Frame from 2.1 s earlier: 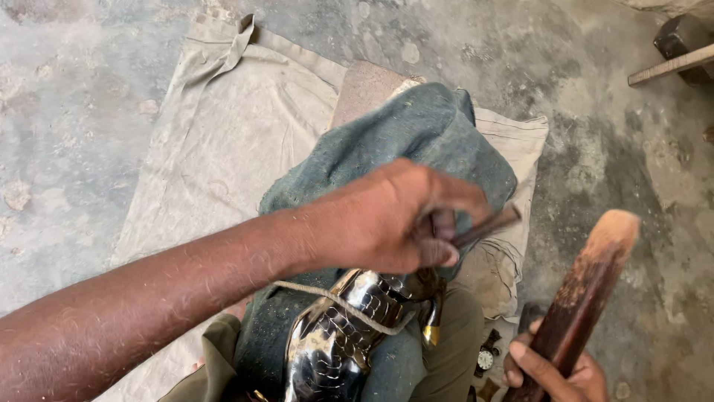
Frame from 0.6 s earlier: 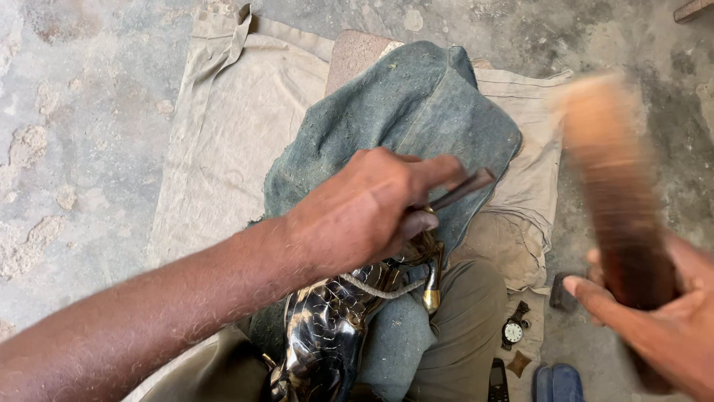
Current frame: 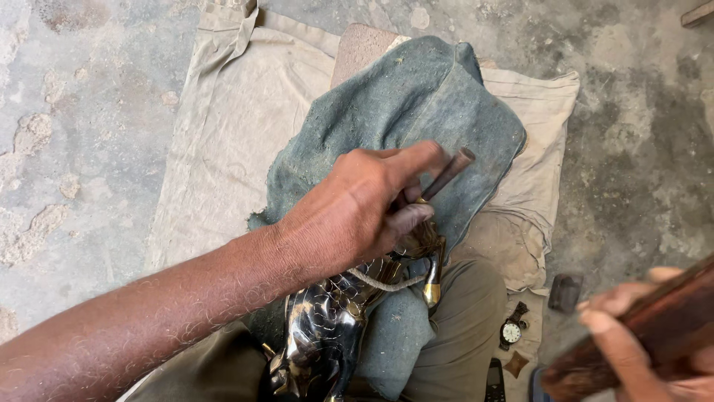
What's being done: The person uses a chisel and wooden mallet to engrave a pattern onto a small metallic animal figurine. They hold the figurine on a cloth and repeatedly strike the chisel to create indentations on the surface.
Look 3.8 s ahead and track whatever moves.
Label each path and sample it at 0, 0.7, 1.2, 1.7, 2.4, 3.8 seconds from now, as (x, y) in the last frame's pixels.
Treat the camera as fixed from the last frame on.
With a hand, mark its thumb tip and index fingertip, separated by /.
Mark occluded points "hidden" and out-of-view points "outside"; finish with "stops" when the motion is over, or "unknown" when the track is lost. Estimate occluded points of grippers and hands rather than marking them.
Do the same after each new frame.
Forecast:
metal chisel: (446, 176) (471, 217) (468, 265) (466, 271) (485, 231) (451, 194)
wooden mallet stick: (658, 329) (670, 272) (579, 347) (619, 381) (558, 334) (597, 219)
left hand: (428, 211)/(438, 177) (427, 191)/(481, 194) (449, 250)/(507, 258) (470, 238)/(505, 262) (433, 236)/(500, 220) (425, 196)/(459, 183)
right hand: (602, 313)/(640, 279) (578, 324)/(591, 299) (505, 346)/(534, 354) (507, 341)/(533, 342) (479, 354)/(509, 346) (593, 289)/(610, 249)

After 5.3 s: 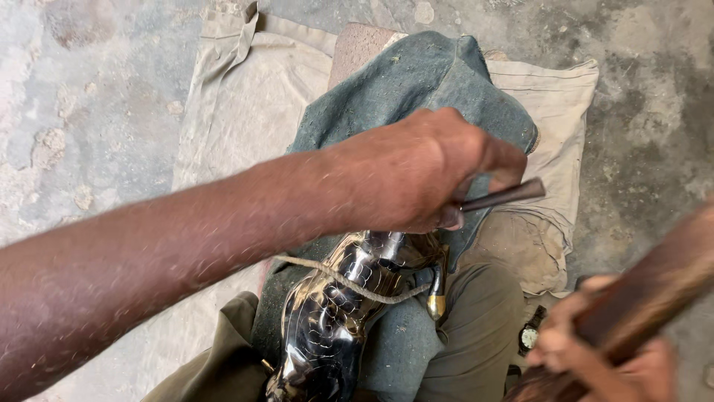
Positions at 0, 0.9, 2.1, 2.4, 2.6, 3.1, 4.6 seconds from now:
metal chisel: (498, 198) (487, 243) (463, 177) (460, 174) (449, 175) (446, 177) (453, 174)
wooden mallet stick: (636, 307) (571, 337) (635, 189) (586, 167) (644, 167) (602, 212) (607, 170)
left hand: (447, 206)/(477, 188) (459, 246)/(492, 246) (434, 207)/(468, 155) (440, 198)/(469, 151) (424, 207)/(439, 170) (428, 205)/(435, 175) (428, 216)/(433, 184)
right hand: (553, 339)/(588, 301) (483, 348)/(515, 335) (574, 257)/(589, 232) (578, 254)/(584, 191) (586, 263)/(600, 222) (597, 262)/(610, 226) (613, 237)/(618, 198)

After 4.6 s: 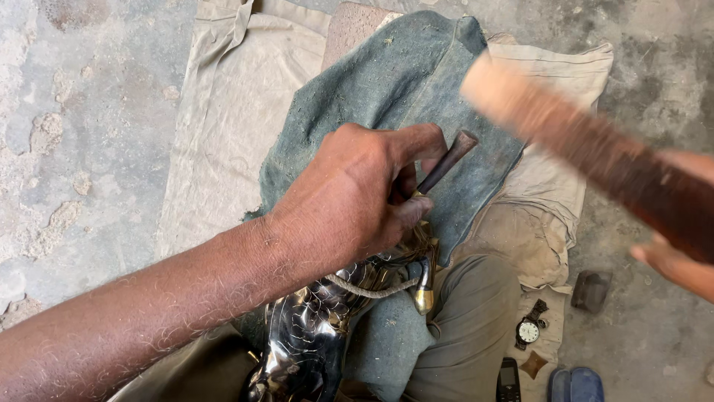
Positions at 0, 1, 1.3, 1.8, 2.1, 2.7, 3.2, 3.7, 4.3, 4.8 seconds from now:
metal chisel: (445, 164) (478, 239) (480, 245) (481, 256) (480, 247) (402, 177) (428, 173) (453, 169) (471, 194) (480, 212)
wooden mallet stick: (614, 162) (580, 321) (580, 338) (544, 329) (523, 331) (709, 197) (621, 156) (685, 167) (713, 302) (692, 287)
left hand: (419, 207)/(423, 174) (450, 251)/(503, 225) (445, 251)/(499, 236) (434, 257)/(483, 247) (445, 232)/(440, 232) (412, 214)/(386, 187) (419, 202)/(399, 195) (430, 211)/(445, 169) (429, 219)/(467, 177) (423, 192)/(469, 189)
right hand: (616, 232)/(623, 192) (490, 349)/(518, 335) (472, 349)/(485, 355) (499, 357)/(518, 353) (471, 353)/(492, 347) (618, 320)/(637, 290) (661, 236)/(654, 203) (632, 263)/(649, 234) (643, 246)/(661, 239) (591, 316)/(623, 301)

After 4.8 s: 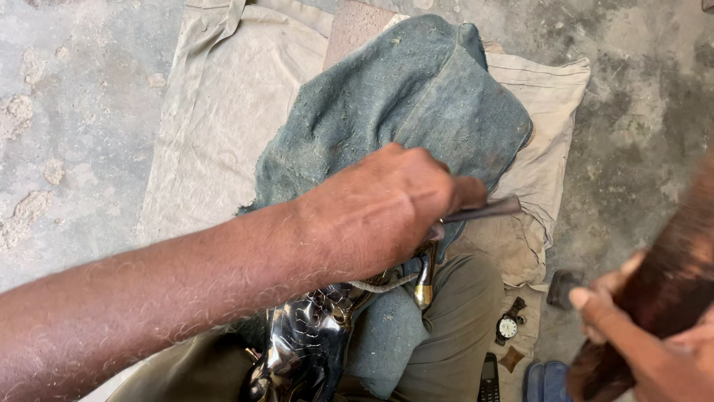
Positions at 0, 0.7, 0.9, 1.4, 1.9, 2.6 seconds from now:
metal chisel: (477, 212) (482, 275) (490, 261) (473, 279) (441, 162) (409, 147)
wooden mallet stick: (660, 285) (607, 366) (614, 355) (525, 346) (623, 304) hidden
left hand: (424, 192)/(467, 190) (470, 234)/(496, 263) (478, 232)/(468, 247) (473, 242)/(468, 258) (424, 180)/(423, 175) (418, 194)/(388, 168)
right hand: (571, 311)/(600, 298) (481, 360)/(503, 350) (496, 357)/(517, 348) (488, 352)/(511, 352) (544, 327)/(570, 310) unknown

